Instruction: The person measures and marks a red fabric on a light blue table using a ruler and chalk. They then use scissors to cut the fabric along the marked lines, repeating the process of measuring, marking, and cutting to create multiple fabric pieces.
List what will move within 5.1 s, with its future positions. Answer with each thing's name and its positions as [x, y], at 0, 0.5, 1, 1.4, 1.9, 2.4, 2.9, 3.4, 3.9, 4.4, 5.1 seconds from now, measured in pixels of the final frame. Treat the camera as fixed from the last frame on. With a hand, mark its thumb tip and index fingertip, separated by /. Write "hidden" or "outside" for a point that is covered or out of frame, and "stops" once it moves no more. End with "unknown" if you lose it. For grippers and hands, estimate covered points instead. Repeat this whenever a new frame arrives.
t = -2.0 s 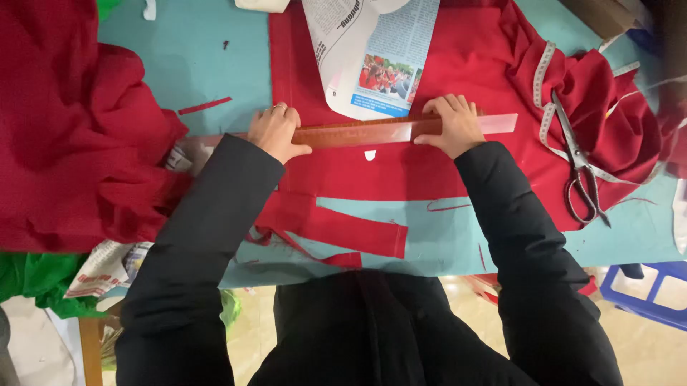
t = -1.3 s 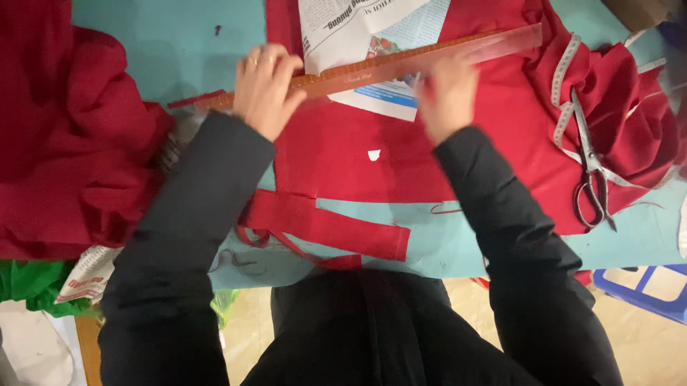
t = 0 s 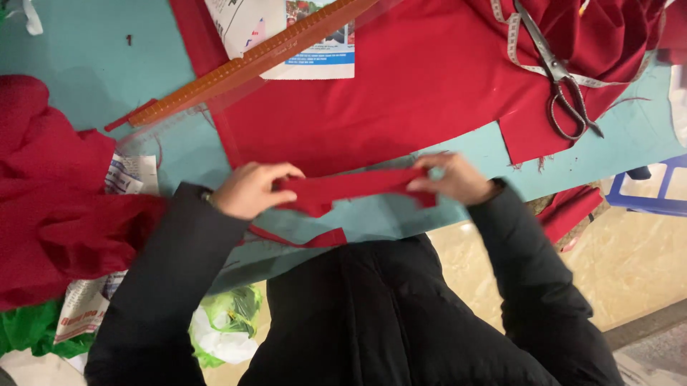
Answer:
wide red fabric strip: [360, 184] [373, 136] [375, 134] [373, 134] [374, 137] [375, 139] [373, 138] [369, 140] [366, 141] [376, 139] [379, 136]
left hand: [295, 197]/[300, 175] [307, 155]/[288, 155] [276, 159]/[268, 137] [263, 157]/[245, 136] [263, 160]/[244, 135] [262, 161]/[243, 132] [256, 164]/[237, 138] [265, 169]/[246, 140] [260, 176]/[241, 150] [264, 175]/[242, 150] [266, 167]/[246, 141]
right hand: [410, 188]/[412, 172] [447, 102]/[453, 92] [472, 98]/[486, 79] [481, 105]/[495, 85] [479, 108]/[493, 86] [488, 103]/[501, 85] [525, 115]/[529, 109] [479, 110]/[492, 88] [475, 106]/[485, 110] [480, 107]/[490, 103] [485, 102]/[498, 90]

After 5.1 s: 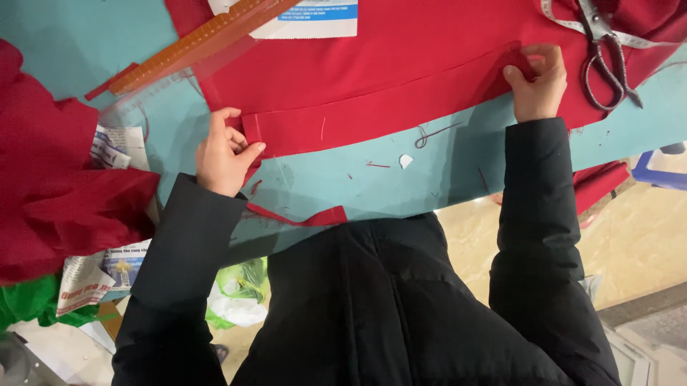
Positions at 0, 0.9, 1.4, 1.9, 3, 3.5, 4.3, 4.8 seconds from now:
large metal scissors: [597, 29] [603, 31] [601, 26] [609, 76] [521, 154] [528, 183] [552, 191] [531, 193]
left hand: [263, 145]/[240, 116] [321, 182]/[304, 157] [441, 179]/[431, 157] [474, 167]/[469, 131] [353, 146]/[312, 139] [369, 144]/[334, 130] [431, 194]/[435, 155] [426, 210]/[413, 181]
right hand: [510, 71]/[525, 57] [596, 89]/[629, 69] [599, 79]/[628, 44] [601, 123]/[625, 88] [515, 188]/[499, 163] [514, 212]/[506, 182] [576, 214]/[512, 197] [572, 197]/[503, 195]

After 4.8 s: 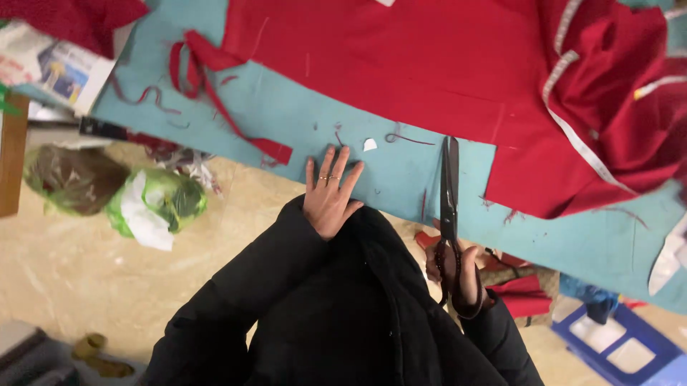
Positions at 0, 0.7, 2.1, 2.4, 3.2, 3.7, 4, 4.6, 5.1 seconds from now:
large metal scissors: [449, 220] [401, 204] [459, 200] [467, 194] [308, 101] [321, 99] [300, 81] [303, 87] [299, 82]
thin red fabric scrap: [209, 91] [209, 91] [209, 91] [209, 91] [212, 56] [213, 55] [209, 55] stops
left hand: [360, 203]/[363, 163] [279, 126]/[260, 94] [365, 132]/[370, 93] [356, 133]/[360, 95] [244, 70]/[240, 68] [243, 68]/[240, 64] [241, 70]/[240, 66] [236, 68]/[232, 64] [236, 70]/[232, 64]
right hand: [479, 246]/[429, 222] [430, 230]/[396, 206] [469, 223]/[438, 210] [479, 217]/[444, 203] [328, 102]/[328, 132] [340, 101]/[332, 126] [317, 82]/[313, 107] [319, 85]/[328, 123] [312, 88]/[304, 95]

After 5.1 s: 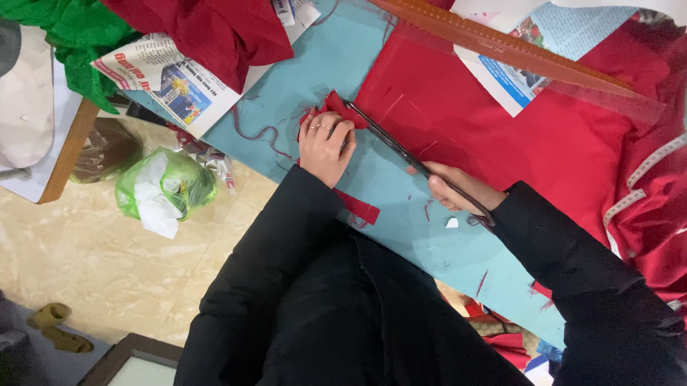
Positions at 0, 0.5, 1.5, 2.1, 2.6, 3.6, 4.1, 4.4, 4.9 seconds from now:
large metal scissors: [413, 162] [421, 239] [527, 308] [509, 281] [504, 281] [492, 271] [523, 242] [528, 233] [534, 229]
thin red fabric scrap: [331, 107] [289, 86] [392, 99] [313, 83] [256, 46] stops
left hand: [350, 129]/[350, 126] [241, 44]/[244, 42] [447, 159]/[433, 120] [306, 107]/[306, 101] [375, 132]/[374, 121] [462, 210]/[476, 202] [472, 199]/[482, 195] [481, 176]/[490, 178] [485, 167]/[493, 169]
right hand: [431, 176]/[410, 171] [442, 263]/[413, 246] [535, 338]/[498, 293] [527, 316]/[482, 270] [524, 312]/[478, 270] [492, 300]/[474, 253] [516, 253]/[493, 219] [520, 236]/[492, 207] [527, 230]/[500, 203]

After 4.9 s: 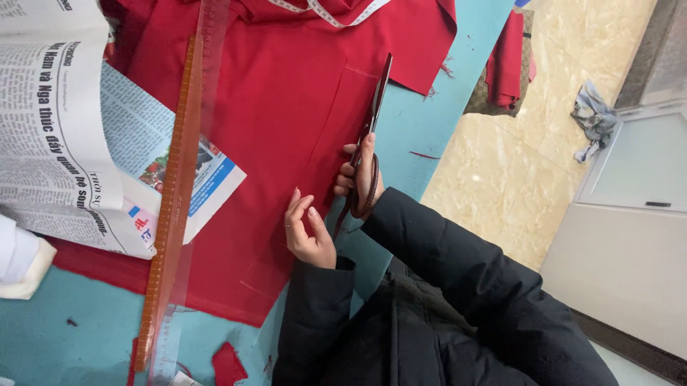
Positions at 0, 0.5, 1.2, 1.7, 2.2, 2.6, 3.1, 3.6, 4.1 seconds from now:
clear straight ruler: [193, 193] [193, 193] [193, 193] [193, 193] [193, 193] [193, 193] [192, 207] [189, 210] [211, 229]
large metal scissors: [370, 125] [373, 129] [461, 200] [435, 120] [391, 21] [390, 11] stops
left hand: [310, 208]/[310, 197] [316, 208]/[314, 199] [336, 210]/[334, 200] [375, 224]/[364, 204] [374, 215]/[352, 211] [347, 243]/[322, 252] [191, 284]/[157, 300] [193, 282]/[161, 292] [193, 292]/[181, 309]
right hand: [372, 134]/[345, 149] [377, 133]/[348, 150] [479, 211]/[442, 217] [439, 152]/[438, 126] [414, 47]/[399, 3] [398, 99]/[383, 77] [365, 209]/[360, 198] [361, 204]/[362, 187] [363, 205]/[363, 195]

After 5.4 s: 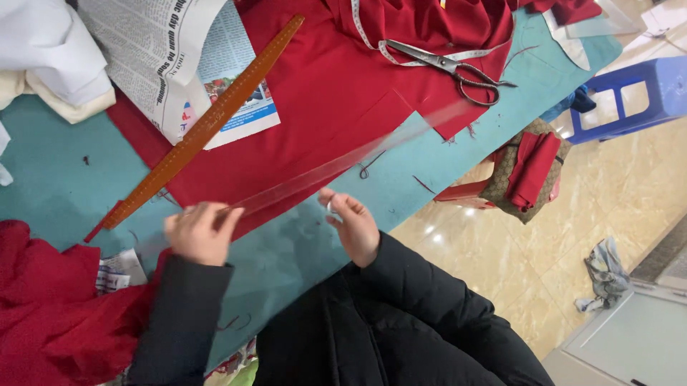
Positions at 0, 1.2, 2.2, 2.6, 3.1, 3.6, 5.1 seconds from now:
clear straight ruler: [306, 180] [276, 161] [279, 156] [278, 156] [282, 151] [276, 156] [275, 157]
white tailor's chalk: [330, 205] [333, 216] [309, 242] [304, 243] [321, 228] [322, 221] [322, 152]
left hand: [243, 210]/[227, 211] [202, 210]/[183, 216] [213, 201]/[199, 203] [210, 202]/[195, 198] [191, 208]/[184, 209] [194, 210]/[184, 209] [206, 210]/[190, 205]
right hand: [335, 196]/[331, 208] [334, 209]/[329, 212] [322, 238]/[320, 238] [315, 241]/[312, 239] [321, 234]/[317, 235] [325, 227]/[324, 226] [329, 152]/[331, 147]

